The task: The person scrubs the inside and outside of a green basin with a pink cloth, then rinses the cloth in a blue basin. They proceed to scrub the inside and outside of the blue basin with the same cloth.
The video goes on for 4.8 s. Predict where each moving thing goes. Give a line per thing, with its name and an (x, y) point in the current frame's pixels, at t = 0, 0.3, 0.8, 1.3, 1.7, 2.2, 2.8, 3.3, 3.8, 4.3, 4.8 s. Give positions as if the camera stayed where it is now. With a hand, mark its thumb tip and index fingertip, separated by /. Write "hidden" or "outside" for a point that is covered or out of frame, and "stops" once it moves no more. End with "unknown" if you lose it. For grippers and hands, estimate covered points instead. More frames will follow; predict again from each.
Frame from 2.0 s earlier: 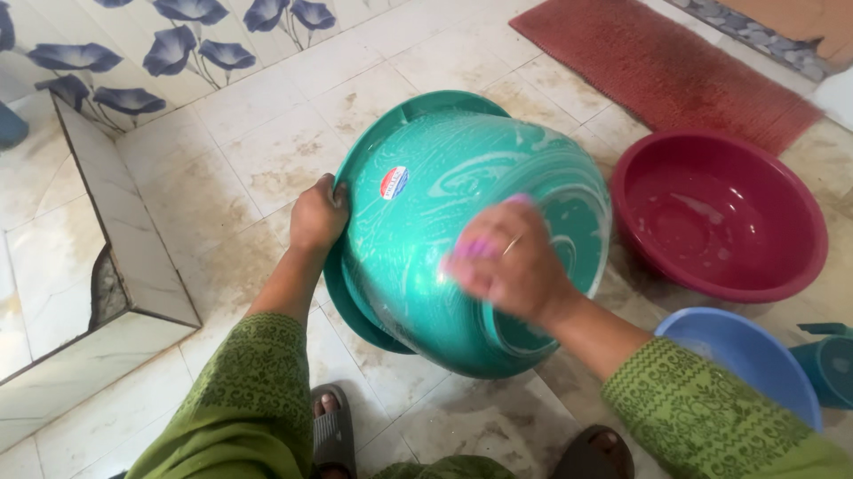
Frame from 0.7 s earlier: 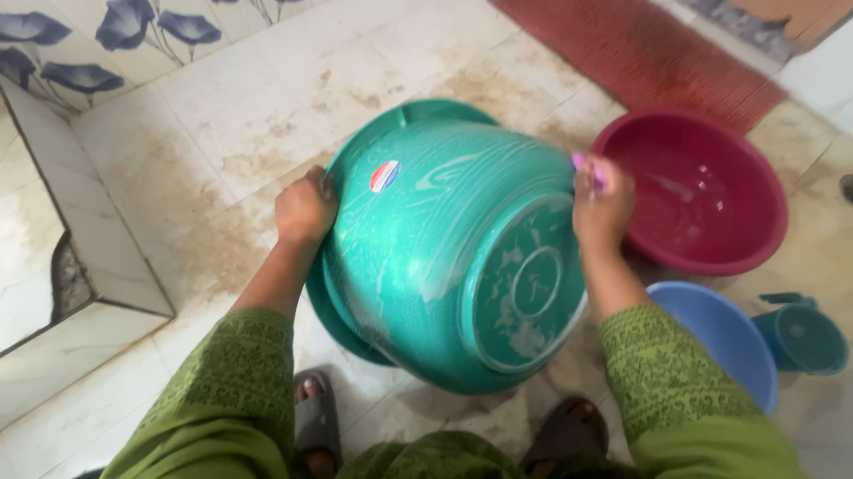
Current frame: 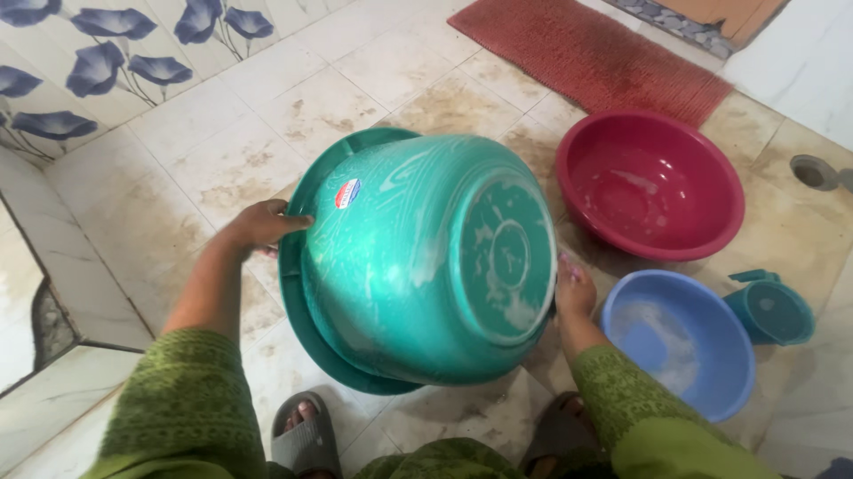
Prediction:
green plastic basin: (420, 259) (418, 251) (438, 251) (403, 256) (395, 255) (401, 255) (400, 250) (375, 247) (367, 251) (378, 249) (378, 243)
pink cloth: (568, 267) (545, 315) (586, 220) (544, 193) (497, 194) (402, 272) (395, 247) (510, 224) (504, 206) (505, 197) (479, 185)
left hand: (303, 221)/(294, 218) (300, 206)/(296, 219) (323, 175)/(314, 189) (300, 163)/(288, 180) (281, 179)/(269, 198) (280, 182)/(268, 199) (275, 178)/(265, 193) (233, 198)/(227, 210) (230, 200)/(224, 211) (244, 201)/(235, 210) (245, 198)/(237, 205)
right hand: (563, 253)/(561, 254) (558, 271)/(546, 280) (575, 213)/(579, 213) (527, 183)/(539, 174) (493, 200)/(490, 201) (366, 342)/(361, 312) (395, 264)/(386, 258) (483, 254)/(478, 230) (479, 219)/(482, 210) (482, 205)/(489, 202) (453, 206)/(458, 204)

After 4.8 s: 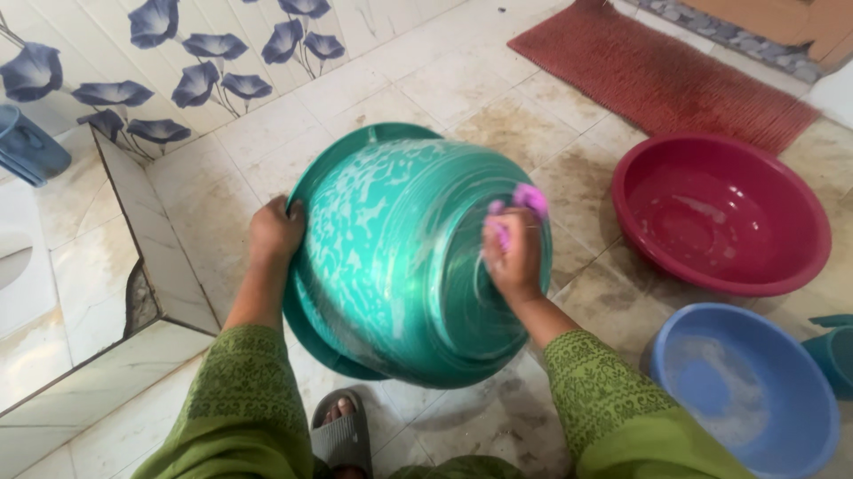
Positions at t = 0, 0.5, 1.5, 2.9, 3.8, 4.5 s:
pink cloth: (517, 209) (488, 211) (509, 238) (536, 250) (524, 196) (489, 201)
left hand: (299, 201)/(291, 207) (295, 208)/(287, 216) (286, 213)/(279, 220) (290, 204)/(284, 213) (314, 205)/(307, 212) (314, 198)/(307, 205)
right hand: (490, 227)/(495, 225) (454, 247)/(463, 240) (477, 253)/(490, 250) (508, 248)/(519, 255) (488, 221)/(502, 219) (470, 198)/(478, 204)

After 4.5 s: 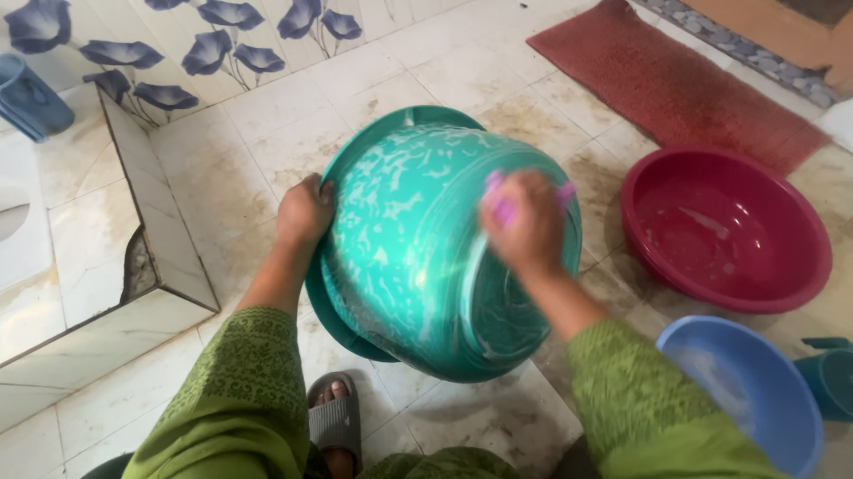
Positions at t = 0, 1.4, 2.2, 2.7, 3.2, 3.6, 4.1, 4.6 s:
green plastic basin: (443, 245) (431, 249) (435, 243) (438, 241) (444, 245) (453, 258) (438, 261) (452, 296)
pink cloth: (510, 200) (494, 269) (562, 221) (442, 246) (592, 179) (452, 255) (519, 233) (563, 218)
left hand: (328, 184)/(320, 190) (325, 188)/(316, 195) (319, 185)/(310, 191) (320, 188)/(312, 194) (326, 179)/(319, 184) (344, 183)/(335, 190) (320, 201)/(312, 212) (357, 214)/(353, 223)
right hand: (491, 196)/(499, 203) (474, 269)/(486, 262) (546, 209)/(555, 210) (405, 279)/(401, 263) (577, 168)/(570, 170) (400, 315)/(400, 298) (554, 307)/(533, 309) (551, 207)/(556, 205)

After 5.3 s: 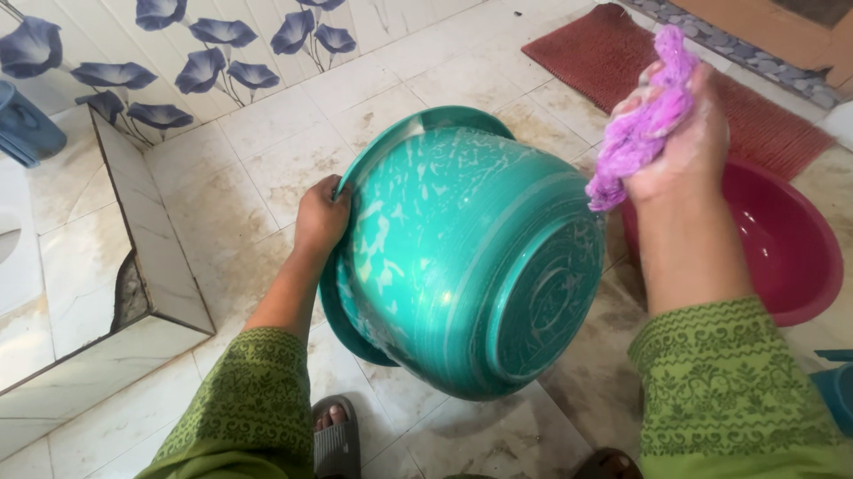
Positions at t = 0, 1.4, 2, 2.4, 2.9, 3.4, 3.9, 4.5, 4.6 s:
green plastic basin: (461, 254) (456, 257) (441, 264) (451, 260) (445, 283) (473, 250) (482, 236) (459, 247) (458, 243)
pink cloth: (645, 122) (714, 141) (544, 173) (386, 311) (485, 156) (508, 153) (425, 321) (579, 331) (569, 334)
left hand: (349, 185)/(347, 188) (341, 194)/(339, 194) (342, 197)/(340, 194) (347, 196)/(344, 193) (371, 206)/(367, 190) (382, 204)/(377, 189) (384, 200)/(381, 192) (342, 208)/(342, 214) (346, 208)/(346, 213)
right hand: (712, 66)/(665, 69) (828, 87)/(773, 94) (551, 160)/(542, 149) (396, 359)/(399, 343) (469, 163)/(472, 152) (493, 172)/(502, 157) (439, 365)/(424, 360) (586, 298)/(573, 299) (582, 301)/(569, 304)

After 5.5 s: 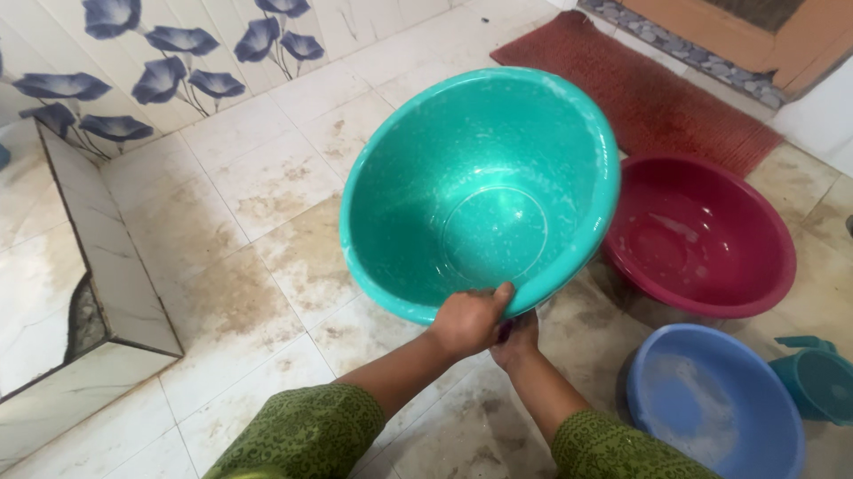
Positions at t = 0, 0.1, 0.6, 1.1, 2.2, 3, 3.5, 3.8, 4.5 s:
green plastic basin: (480, 196) (482, 193) (499, 190) (514, 179) (520, 212) stops
pink cloth: (504, 331) (503, 332) (503, 344) (514, 327) (575, 258) (709, 449) (709, 449) (709, 449) (477, 325)
blue plastic basin: (716, 404) (716, 404) (716, 404) (716, 404) (716, 404) (722, 442) (598, 388) (463, 363) (459, 362)
left hand: (498, 323)/(504, 290) (499, 323)/(504, 291) (502, 316)/(503, 304) (471, 297)/(492, 289) (433, 333)/(450, 298) (439, 352)/(454, 319) (493, 392)/(478, 380) (404, 373)/(399, 357) (409, 366)/(408, 331)
right hand: (526, 295)/(504, 291) (524, 292)/(507, 296) (517, 308)/(508, 313) (534, 289)/(523, 293) (578, 245)/(575, 241) outside/(658, 460) (547, 445)/(551, 425) (456, 399)/(446, 374) (462, 349)/(466, 346)

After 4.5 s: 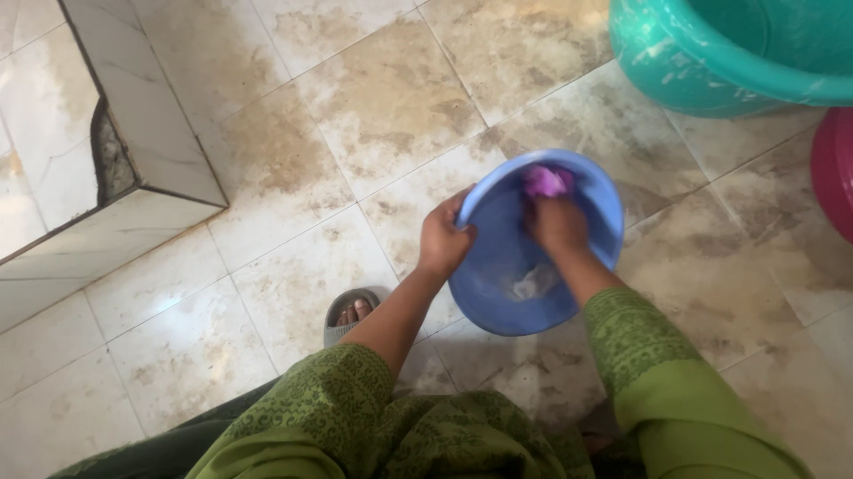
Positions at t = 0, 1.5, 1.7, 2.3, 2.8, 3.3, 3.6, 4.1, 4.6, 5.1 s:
pink cloth: (546, 182) (517, 277) (481, 266) (524, 246) stops
blue plastic basin: (536, 242) (542, 244) (544, 252) (520, 232) (521, 223) (531, 247) (537, 252) (540, 258) (538, 280) (529, 295)
left hand: (468, 229)/(472, 188) (465, 232)/(466, 195) (464, 222)/(463, 194) (437, 225)/(423, 216) (436, 223)/(424, 215) (418, 323)/(409, 327) (429, 399)/(412, 396) (418, 322)/(417, 315) (233, 329)/(225, 324) outside
right hand: (528, 211)/(532, 208) (520, 274)/(523, 269) (490, 254)/(488, 248) (498, 378)/(493, 360) (532, 334)/(531, 333) (535, 277)/(539, 268) (534, 279)/(535, 267) (536, 278)/(533, 264) (530, 252)/(532, 237) (540, 247)/(541, 230)

